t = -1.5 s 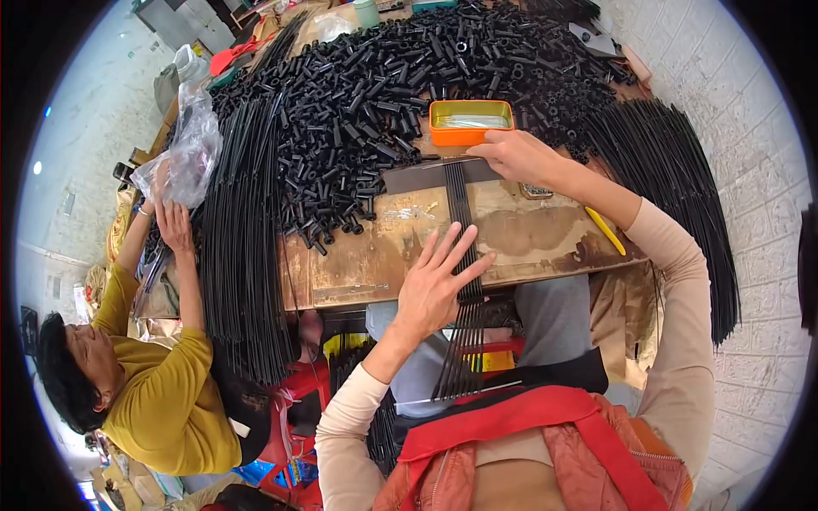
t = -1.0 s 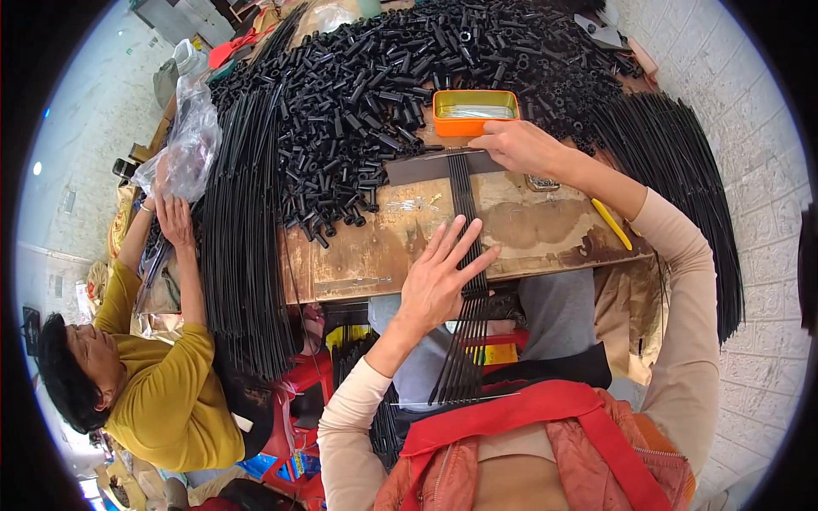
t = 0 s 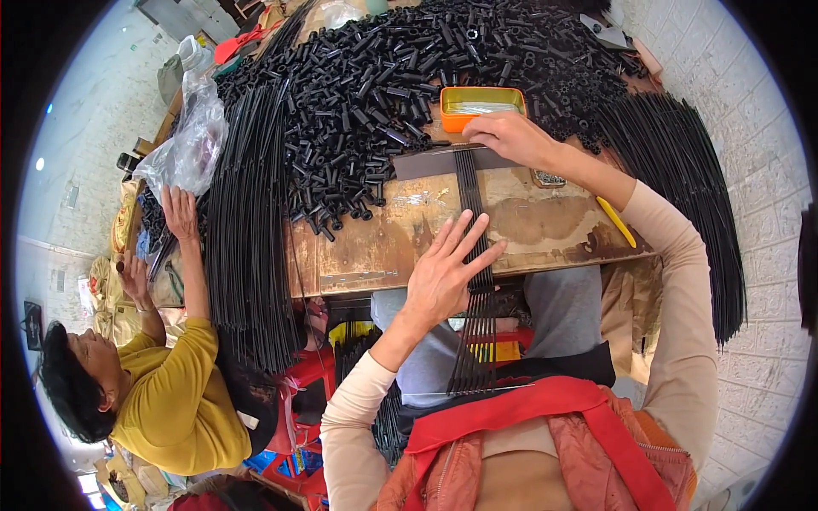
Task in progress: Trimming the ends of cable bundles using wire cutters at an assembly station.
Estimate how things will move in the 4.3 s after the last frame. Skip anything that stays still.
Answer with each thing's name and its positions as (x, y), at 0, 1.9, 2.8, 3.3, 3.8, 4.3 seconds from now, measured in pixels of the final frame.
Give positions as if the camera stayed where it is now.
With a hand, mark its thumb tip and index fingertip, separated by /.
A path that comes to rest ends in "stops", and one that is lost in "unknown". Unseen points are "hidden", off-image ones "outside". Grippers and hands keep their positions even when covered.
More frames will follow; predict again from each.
bundle of black umbrella ribs: (478, 268) hidden (525, 299) (500, 271) (504, 289) (499, 305)
left hand: (483, 277)/(503, 243) (505, 288)/(592, 223) (492, 365)/(494, 344) (441, 241)/(448, 232) (489, 294)/(479, 262) (502, 295)/(511, 271)
right hand: (478, 140)/(473, 135) (594, 18)/(581, 72) (526, 315)/(507, 316) (498, 278)/(493, 271) (495, 318)/(490, 305) (589, 233)/(561, 202)

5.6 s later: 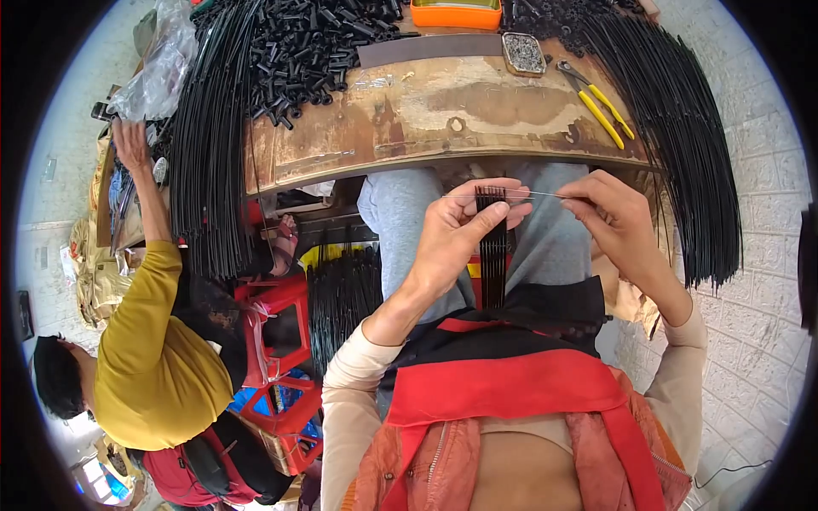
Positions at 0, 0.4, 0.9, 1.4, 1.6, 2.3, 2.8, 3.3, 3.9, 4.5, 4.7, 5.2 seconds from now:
bundle of black umbrella ribs: (492, 249) (500, 257) (502, 252) (509, 257) (519, 251) (511, 242) (511, 247) (505, 313) (499, 319) (499, 330) stops
thin silver wire: (527, 194) (529, 198) (517, 190) (525, 187) (528, 179) (523, 178) (525, 182) (503, 198) (500, 205) (497, 208) (495, 206) (491, 204)
black plastic flanged runner: hidden hidden hidden hidden hidden (355, 11) (370, 84) (396, 203) (390, 212) (401, 221) stops
narrow black plastic tube: hidden hidden hidden hidden hidden hidden hidden (425, 182) (431, 199) (448, 206) stops
left hand: (504, 205)/(513, 183) (514, 212)/(522, 187) (519, 206)/(527, 182) (522, 219)/(525, 185) (431, 128)/(441, 118) (356, 25)/(355, 5) (399, 30)/(398, 23) (432, 188)/(432, 190) (419, 195)/(432, 184) (439, 212)/(449, 207) (441, 211)/(444, 188) (436, 213)/(440, 200)
right hand: (572, 211)/(564, 192) (577, 210)/(569, 195) (581, 203)/(570, 170) (504, 240)/(499, 239) (515, 237)/(505, 232) (504, 230)/(493, 227) (504, 240)/(494, 235) (493, 260)/(484, 258) (486, 271)/(475, 266) (480, 272)/(472, 270) (481, 269)/(473, 268) (477, 266)/(470, 267)

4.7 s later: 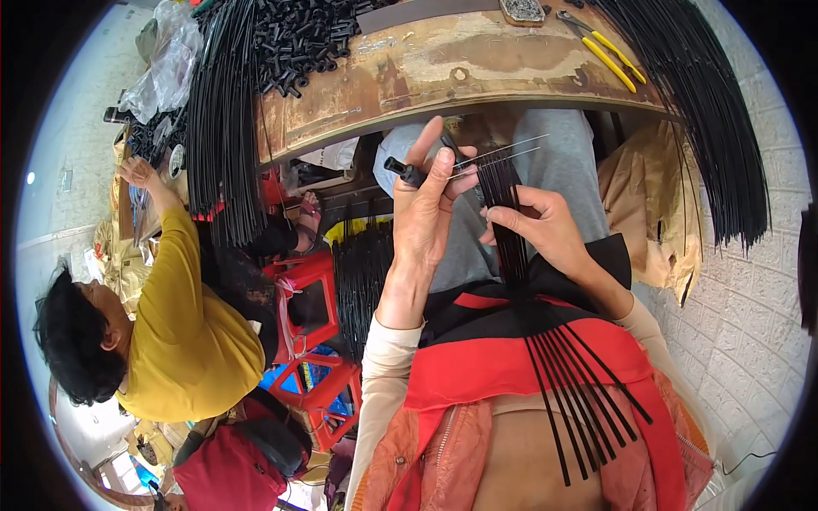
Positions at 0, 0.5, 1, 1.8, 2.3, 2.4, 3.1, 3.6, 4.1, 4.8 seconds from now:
thin silver wire: (504, 148) (498, 146) (495, 146) (490, 148) (484, 150) (486, 150) stops
black plastic flanged runner: (404, 170) (404, 168) (404, 173) (404, 186) (411, 184) (412, 182) (423, 189) (423, 192) (424, 194) (450, 136)
narrow black plastic tube: (451, 146) (449, 149) (450, 153) (451, 156) (453, 158) (454, 158) (453, 156) (456, 159) (455, 163) (462, 167)
left hand: (445, 153)/(449, 134) (442, 157)/(447, 146) (444, 162)/(449, 151) (452, 178)/(435, 160) (455, 178)/(445, 152) (456, 177)/(448, 150) (445, 172)/(467, 161) (448, 174)/(472, 164) (448, 181)/(475, 174) (487, 148)/(497, 125)
right hand: (493, 212)/(486, 215) (490, 210)/(484, 214) (485, 213)/(481, 214) (482, 214)/(479, 214) (488, 195)/(480, 199) (488, 198)/(479, 202) (487, 199)/(483, 203) (491, 198)/(481, 203) (491, 203)/(474, 196) (495, 203)/(473, 186)

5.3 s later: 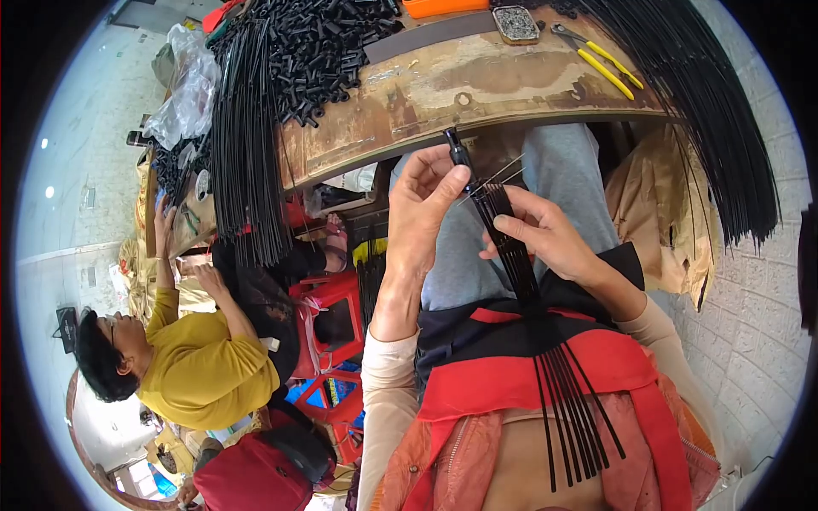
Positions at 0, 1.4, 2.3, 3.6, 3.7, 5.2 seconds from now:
bundle of black umbrella ribs: (525, 291) (528, 292) (528, 293) (466, 231) (464, 229) (461, 202)
thin silver wire: (501, 170) (494, 171) (495, 177) (479, 161) (478, 158) (476, 134)
black plastic flanged runner: (458, 151) (453, 158) (453, 168) (427, 149) (424, 145) (435, 119)
left hand: (463, 171)/(457, 156) (460, 181)/(445, 149) (468, 206)/(441, 152) (445, 192)/(436, 165) (441, 187)/(434, 161) (421, 166)/(433, 146)
right hand: (501, 218)/(483, 205) (500, 217)/(479, 206) (498, 218)/(476, 205) (479, 209)/(470, 189) (476, 207)/(467, 190) (470, 183)/(466, 179)

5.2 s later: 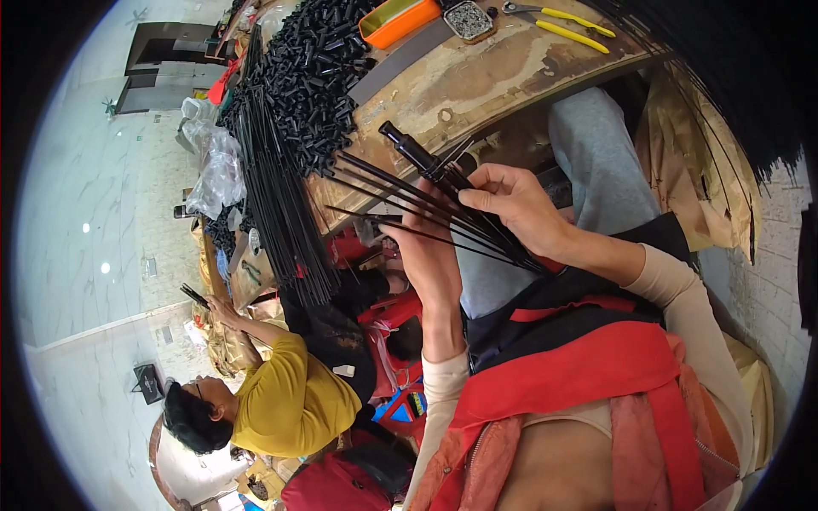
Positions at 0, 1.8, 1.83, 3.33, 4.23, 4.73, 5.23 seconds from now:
bundle of black umbrella ribs: (460, 220) (453, 217) (453, 217) (448, 235) (449, 228) (475, 213) (473, 223)
thin silver wire: (455, 151) (451, 154) (451, 154) (445, 188) (488, 194) (512, 199) (510, 203)
black plastic flanged runner: (413, 151) (413, 150) (414, 151) (403, 181) (417, 191) (472, 179) (462, 181)
yellow-handled wire cutters: (562, 24) (562, 24) (562, 24) (562, 24) (562, 24) (589, 71) (559, 195)
left hand: (412, 198)/(422, 173) (452, 179)/(443, 166) (451, 179)/(443, 166) (456, 201)/(451, 189) (469, 208)/(471, 201) (521, 222)/(515, 187) (514, 221)/(511, 180)
right hand: (463, 200)/(459, 197) (466, 194)/(462, 191) (468, 194)/(463, 192) (468, 211)/(464, 208) (545, 126)/(539, 105) (569, 69)/(559, 74) (576, 195)/(523, 165)

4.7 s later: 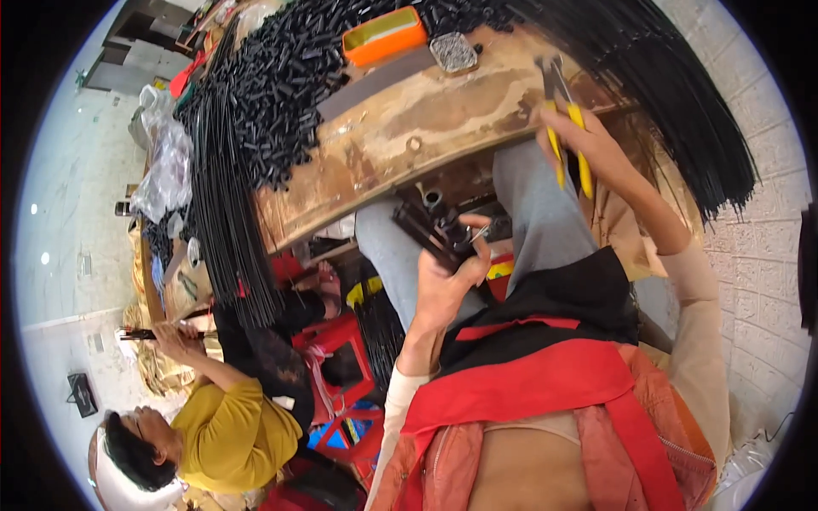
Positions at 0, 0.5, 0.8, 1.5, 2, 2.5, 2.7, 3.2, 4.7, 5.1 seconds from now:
bundle of black umbrella ribs: (441, 245) (440, 254) (437, 249) (442, 236) (468, 231) (510, 249) (575, 251) (551, 227) (428, 237) (436, 241)
thin silver wire: (478, 234) (477, 238) (476, 237) (482, 230) (506, 230) hidden hidden hidden (464, 231) (473, 231)
black plastic flanged runner: (441, 212) (434, 213) (437, 211) (457, 196) (490, 193) (529, 185) (598, 211) (576, 188) (428, 207) (439, 208)
yellow-handled wire cutters: (564, 121) (523, 232) (515, 235) (524, 263) (562, 250) (584, 245) (614, 267) (617, 240) (525, 250) (538, 256)
left hand: (485, 256)/(481, 223) (482, 255)/(479, 216) (487, 257)/(475, 208) (482, 249)/(491, 217) (501, 247)/(510, 217) (505, 292)/(517, 196) (554, 269)/(573, 202) (537, 265)/(557, 194) (472, 254)/(482, 219) (479, 253)/(474, 241)
right hand: (546, 118)/(533, 120) (537, 234)/(495, 203) (548, 226)/(515, 204) (531, 239)/(523, 268) (553, 231)/(558, 257) (581, 220)/(564, 250) (621, 224)/(590, 227) (613, 225)/(595, 232) (524, 271)/(536, 286) (529, 267)/(546, 280)

